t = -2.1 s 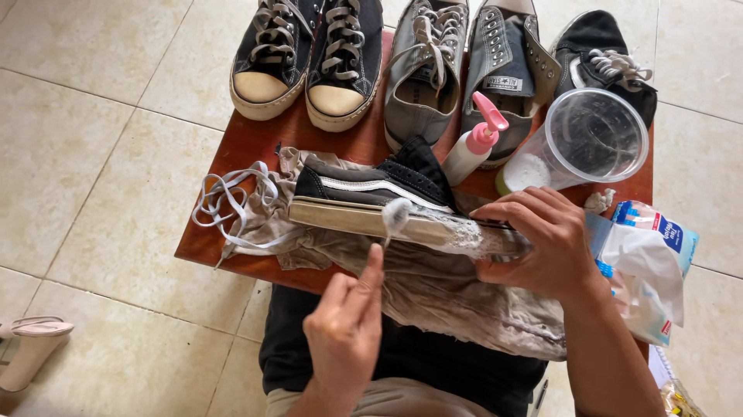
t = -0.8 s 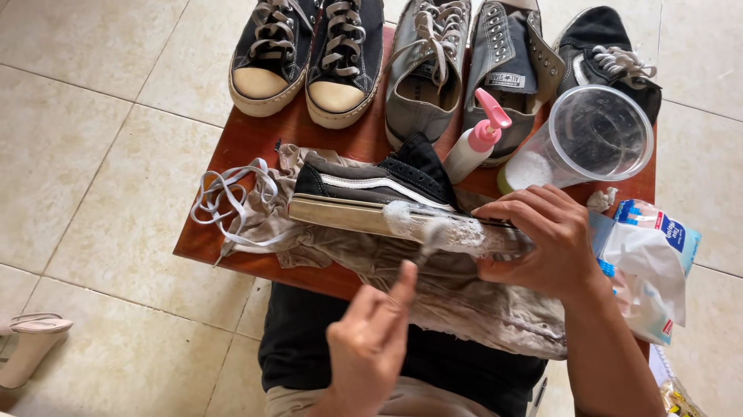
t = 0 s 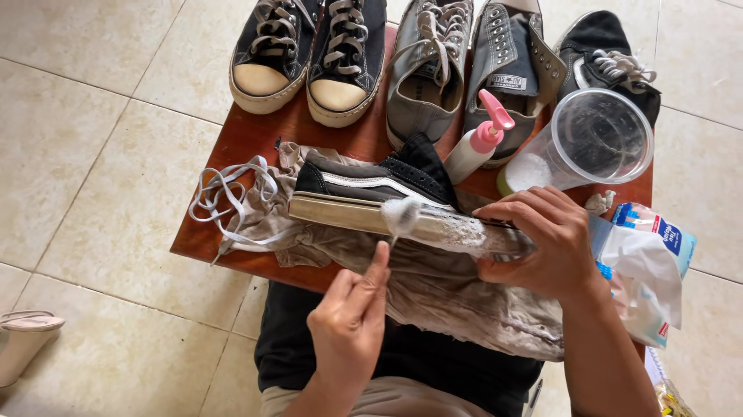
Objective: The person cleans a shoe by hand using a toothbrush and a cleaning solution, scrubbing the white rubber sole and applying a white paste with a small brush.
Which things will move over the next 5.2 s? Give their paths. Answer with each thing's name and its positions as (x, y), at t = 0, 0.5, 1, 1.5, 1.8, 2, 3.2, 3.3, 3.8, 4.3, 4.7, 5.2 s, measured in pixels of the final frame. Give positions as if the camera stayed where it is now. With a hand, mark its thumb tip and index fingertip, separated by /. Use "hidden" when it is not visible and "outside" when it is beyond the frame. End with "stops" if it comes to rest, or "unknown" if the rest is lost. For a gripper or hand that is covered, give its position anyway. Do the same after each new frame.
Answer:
clear toothbrush: (394, 236) (420, 253) (395, 241) (396, 245) (394, 244) (420, 258) (401, 249) (417, 259) (392, 244) (382, 241) (378, 240) (395, 246)
left hand: (385, 279)/(381, 250) (402, 300)/(404, 266) (381, 285)/(383, 254) (380, 284)/(378, 257) (379, 285)/(376, 258) (400, 304)/(401, 270) (383, 293)/(386, 262) (396, 304)/(399, 273) (375, 289)/(375, 258) (371, 281)/(366, 253) (367, 283)/(364, 255) (377, 285)/(376, 259)
right hand: (479, 244)/(480, 216) (465, 246)/(473, 214) (461, 248)/(473, 216) (464, 243)/(473, 216) (464, 244)/(473, 216) (461, 250)/(473, 217) (460, 246)/(472, 215) (459, 247)/(472, 216) (471, 240)/(471, 217) (480, 241)/(472, 215) (474, 240)/(472, 218) (467, 239)/(471, 215)

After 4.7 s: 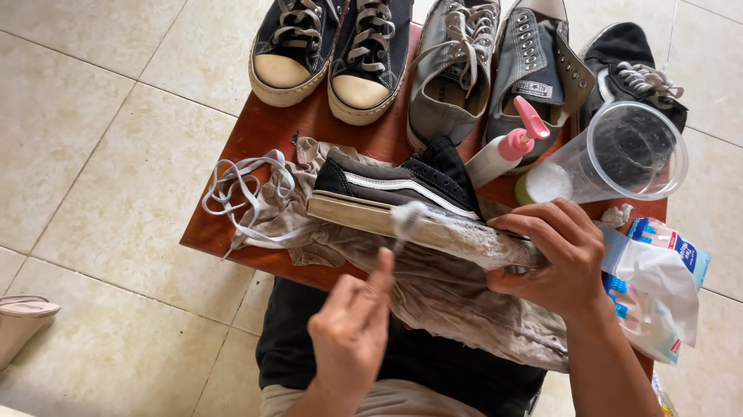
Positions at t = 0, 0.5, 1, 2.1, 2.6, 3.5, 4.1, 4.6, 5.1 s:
clear toothbrush: (398, 243) (415, 251) (419, 250) (426, 260) (397, 245) (383, 227) (378, 228) (423, 258) (394, 243)
left hand: (383, 286)/(384, 259) (393, 289)/(397, 263) (397, 294)/(400, 263) (405, 306)/(407, 273) (376, 289)/(383, 258) (375, 275)/(369, 239) (372, 275)/(365, 242) (397, 305)/(406, 269) (375, 289)/(379, 255)
right hand: (497, 248)/(496, 227) (491, 248)/(496, 223) (491, 247)/(498, 224) (456, 267)/(465, 218) (460, 257)/(466, 219) (460, 261)/(469, 222) (461, 260)/(469, 220) stops

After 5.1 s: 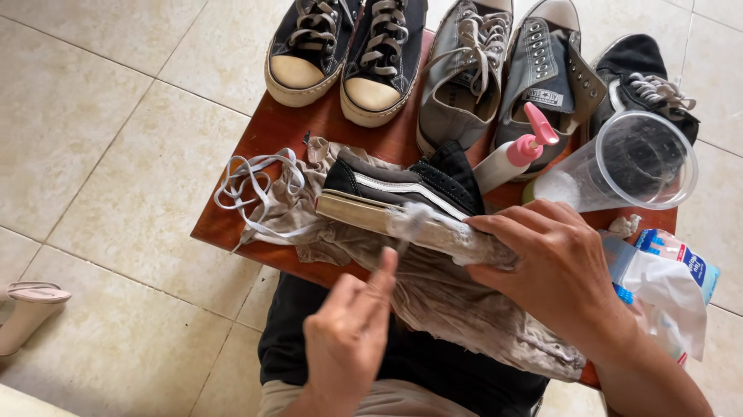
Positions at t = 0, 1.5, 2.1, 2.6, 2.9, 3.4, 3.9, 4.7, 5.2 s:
clear toothbrush: (402, 244) (387, 232) (382, 232) (401, 246) (408, 249) (412, 253) (375, 230) (430, 261) (399, 237)
left hand: (381, 290)/(386, 255) (378, 279)/(373, 245) (374, 275)/(369, 249) (382, 286)/(385, 257) (387, 289)/(389, 260) (390, 299)/(396, 264) (366, 268)/(361, 242) (405, 306)/(414, 269) (378, 285)/(386, 246)

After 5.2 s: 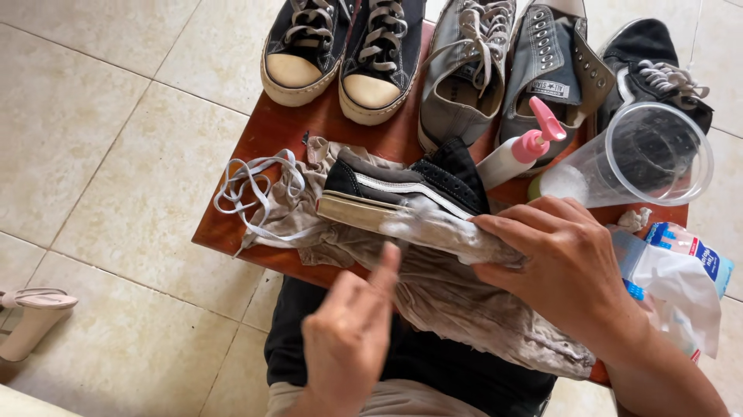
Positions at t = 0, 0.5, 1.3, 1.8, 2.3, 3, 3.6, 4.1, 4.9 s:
clear toothbrush: (403, 239) (386, 235) (407, 257) (365, 227) (406, 251) (552, 196) hidden hidden (700, 149)
unlaced black sneaker with white side stripe: (428, 208) (428, 206) (429, 207) (430, 208) (429, 208) (437, 215) (467, 175) (471, 153) (449, 190)
left hand: (383, 287)/(391, 249) (376, 281)/(375, 245) (386, 304)/(392, 267) (359, 272)/(350, 240) (384, 300)/(390, 261) (492, 226)/(535, 192) (650, 157)/(638, 165) (638, 179)/(624, 200) (635, 181)/(679, 142)
right hand: (468, 264)/(476, 223) (470, 260)/(476, 221) (472, 257)/(477, 223) (473, 256)/(479, 221) (471, 258)/(479, 222) (472, 285)/(485, 244) (503, 263)/(473, 238) (494, 250)/(468, 226) (498, 244)/(499, 235)

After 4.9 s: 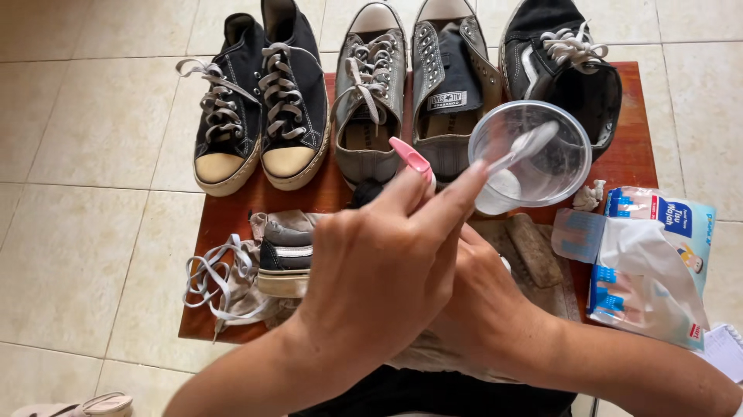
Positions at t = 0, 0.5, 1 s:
clear toothbrush: (499, 163) (451, 190) (310, 289)
unlaced black sneaker with white side stripe: (354, 237) (346, 246) (366, 253)
left hand: (452, 210)/(483, 160) (426, 230)/(438, 186) (315, 340)/(296, 312)
right hand: (417, 274)/(414, 265) (384, 299)/(409, 263) (413, 292)/(393, 258)

